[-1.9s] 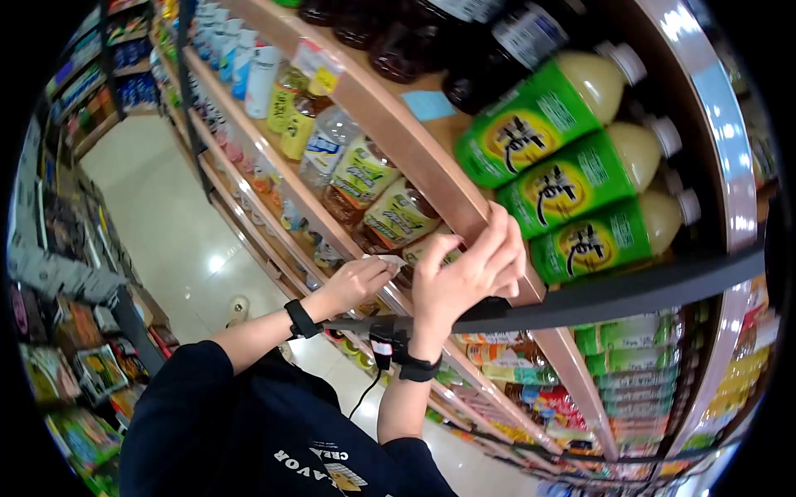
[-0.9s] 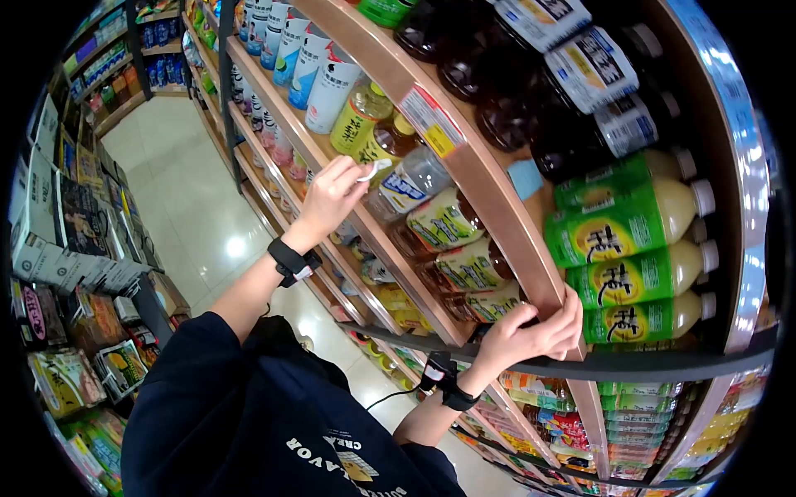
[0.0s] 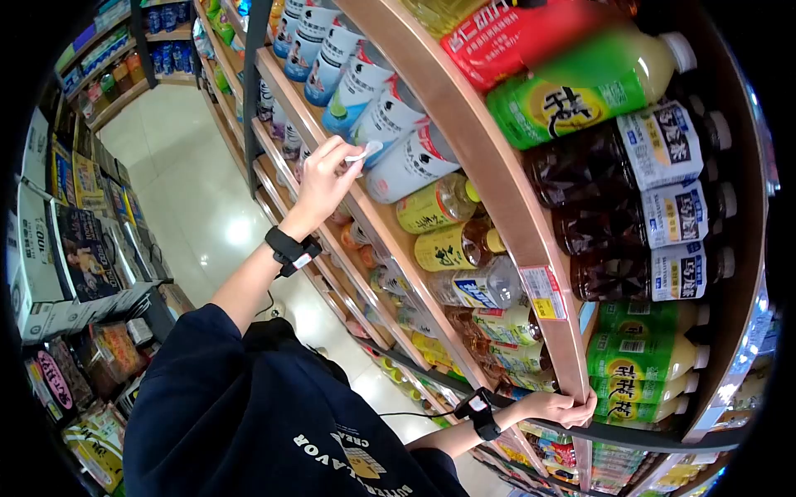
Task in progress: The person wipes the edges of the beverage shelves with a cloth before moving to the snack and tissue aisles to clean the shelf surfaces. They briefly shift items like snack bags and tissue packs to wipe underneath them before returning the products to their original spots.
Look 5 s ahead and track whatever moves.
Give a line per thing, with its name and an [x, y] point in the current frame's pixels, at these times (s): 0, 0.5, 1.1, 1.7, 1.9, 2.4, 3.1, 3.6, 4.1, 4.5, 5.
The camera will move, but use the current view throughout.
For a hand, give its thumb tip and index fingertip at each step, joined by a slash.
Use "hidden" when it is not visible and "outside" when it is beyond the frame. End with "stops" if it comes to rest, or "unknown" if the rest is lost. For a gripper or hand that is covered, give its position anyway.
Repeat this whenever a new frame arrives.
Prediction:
small white cloth: [367, 150] [284, 127] [277, 75] [268, 59] [260, 50] [262, 52] [208, 5] [209, 4] outside outside outside
left hand: [360, 163]/[359, 152] [277, 143]/[275, 130] [271, 87]/[275, 74] [257, 76]/[270, 58] [249, 64]/[260, 48] [246, 70]/[261, 51] [204, 6]/outside [207, 3]/outside outside outside outside
right hand: [575, 399]/[593, 391] [566, 397]/[587, 396] [363, 253]/[361, 257] [331, 211]/[331, 210] [296, 195]/[294, 195] [216, 171]/[216, 172] [194, 64]/[194, 63] [185, 50]/[185, 51] [156, 30]/[155, 29] outside outside

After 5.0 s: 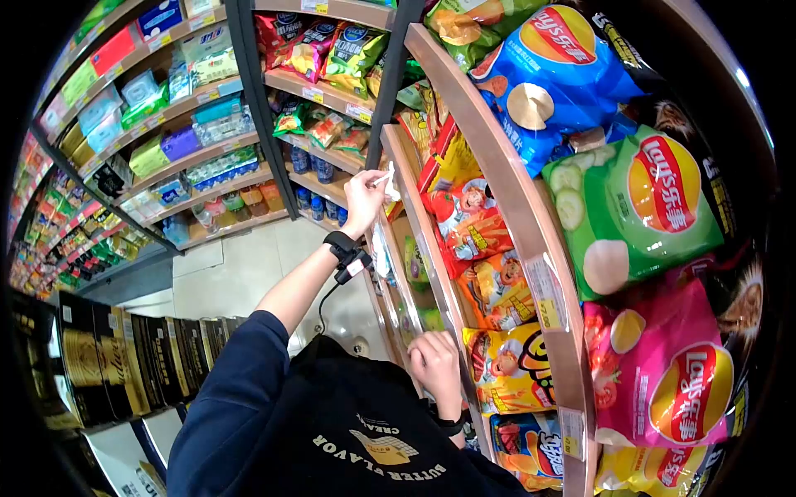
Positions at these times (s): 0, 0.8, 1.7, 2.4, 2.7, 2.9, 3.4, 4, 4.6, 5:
small white cloth: [389, 184] [451, 204] hidden [497, 319] [469, 235] [446, 178] [507, 317] [296, 153] [146, 185] [152, 154]
left hand: [386, 179]/[387, 171] [434, 210]/[445, 202] [487, 295]/[496, 291] [492, 321]/[506, 321] [465, 217]/[473, 210] [446, 182]/[448, 176] [485, 324]/[506, 319] [291, 167]/[297, 150] [149, 195]/[144, 182] [157, 163]/[153, 150]
right hand: [416, 347]/[417, 351] [381, 274]/[382, 275] [436, 354]/[440, 354] [453, 373]/[453, 379] [448, 370]/[452, 372] [442, 367]/[446, 367] [449, 385]/[449, 386] [388, 318]/[389, 320] [264, 209]/[264, 208] [289, 147]/[289, 145]

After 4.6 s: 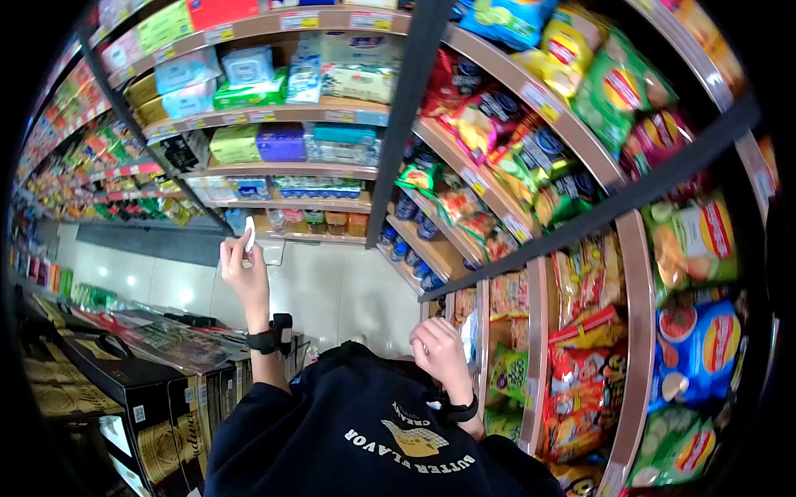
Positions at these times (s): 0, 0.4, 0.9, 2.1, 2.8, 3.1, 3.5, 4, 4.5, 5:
small white cloth: [249, 232] [263, 190] [431, 157] hidden [375, 83] [321, 73] [358, 84] [320, 88] [339, 91] [349, 102]
left hand: [251, 246]/[248, 229] [269, 205]/[266, 187] [422, 172]/[434, 157] [358, 89]/[359, 80] [373, 89]/[377, 80] [325, 79]/[326, 76] [358, 89]/[356, 87] [321, 90]/[323, 84] [334, 101]/[339, 94] [344, 114]/[355, 99]
right hand: [418, 338]/[418, 338] [452, 260]/[454, 260] [461, 224]/[461, 224] [377, 127]/[379, 126] [423, 173]/[423, 173] [426, 183]/[427, 183] [403, 146]/[403, 141] [387, 96]/[433, 85] [420, 116]/[440, 101] [429, 146]/[440, 123]

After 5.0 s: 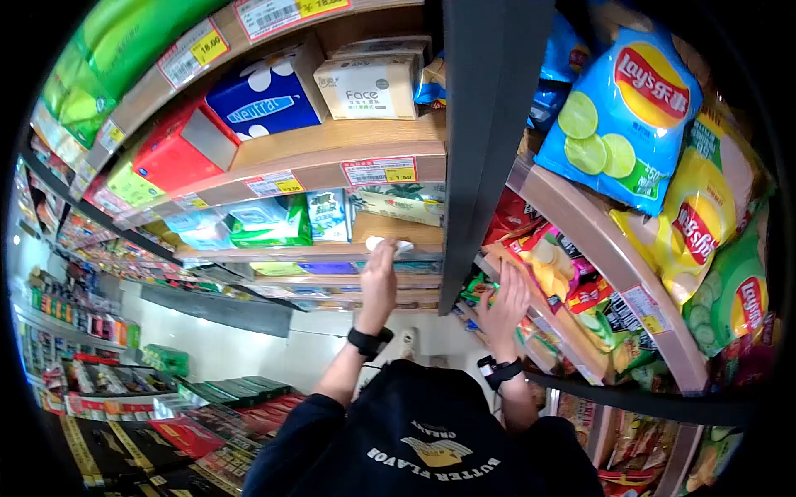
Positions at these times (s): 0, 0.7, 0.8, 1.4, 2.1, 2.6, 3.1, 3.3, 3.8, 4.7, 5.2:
small white cloth: [388, 245] [377, 243] [365, 244] [415, 242] [363, 244] [410, 242] [417, 244] [384, 244] [390, 241] [368, 245] [400, 241]
left hand: [385, 263]/[395, 242] [383, 263]/[388, 241] [371, 262]/[376, 242] [421, 259]/[427, 241] [371, 253]/[375, 242] [418, 252]/[422, 241] [425, 258]/[427, 244] [394, 254]/[396, 244] [402, 247]/[403, 241] [378, 254]/[381, 241] [413, 248]/[416, 242]

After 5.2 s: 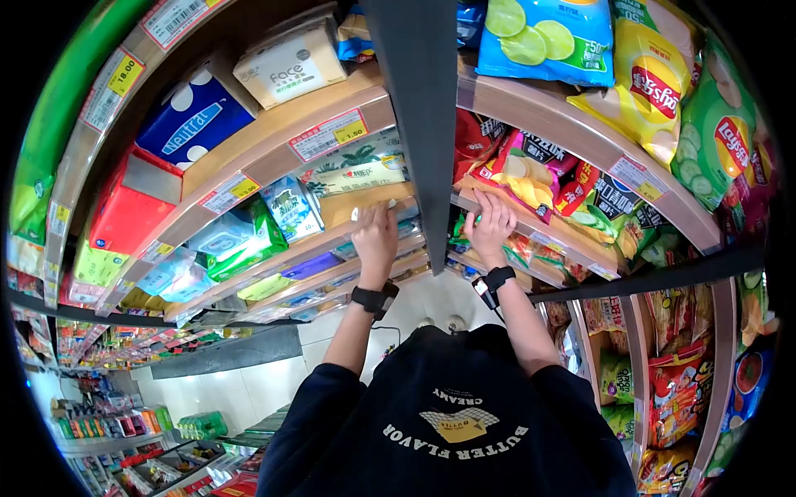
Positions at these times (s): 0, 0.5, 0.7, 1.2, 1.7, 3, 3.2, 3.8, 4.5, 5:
small white cloth: [372, 209] [379, 209] [342, 224] [383, 206] [353, 218] [334, 228] [352, 218] [369, 211] [388, 203] [347, 221]
left hand: [387, 210]/[387, 203] [395, 217]/[393, 202] [356, 230]/[354, 216] [399, 211]/[396, 200] [367, 223]/[367, 212] [343, 229]/[344, 222] [365, 221]/[364, 215] [383, 217]/[382, 207] [405, 205]/[404, 196] [358, 227]/[358, 213]

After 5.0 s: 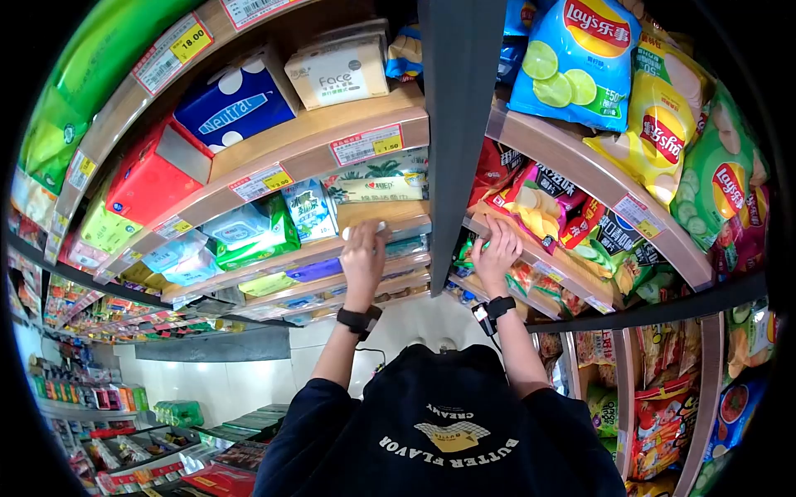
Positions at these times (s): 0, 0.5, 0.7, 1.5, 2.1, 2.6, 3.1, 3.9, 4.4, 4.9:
small white cloth: [363, 230] [385, 225] [405, 221] [367, 227] [404, 223] [350, 233] [406, 219] [381, 225] [399, 221] [355, 232]
left hand: [373, 236]/[375, 223] [399, 240]/[398, 221] [423, 231]/[420, 217] [375, 243]/[377, 225] [412, 238]/[411, 216] [361, 241]/[360, 226] [419, 231]/[417, 212] [392, 234]/[389, 219] [411, 231]/[409, 216] [364, 235]/[365, 224]

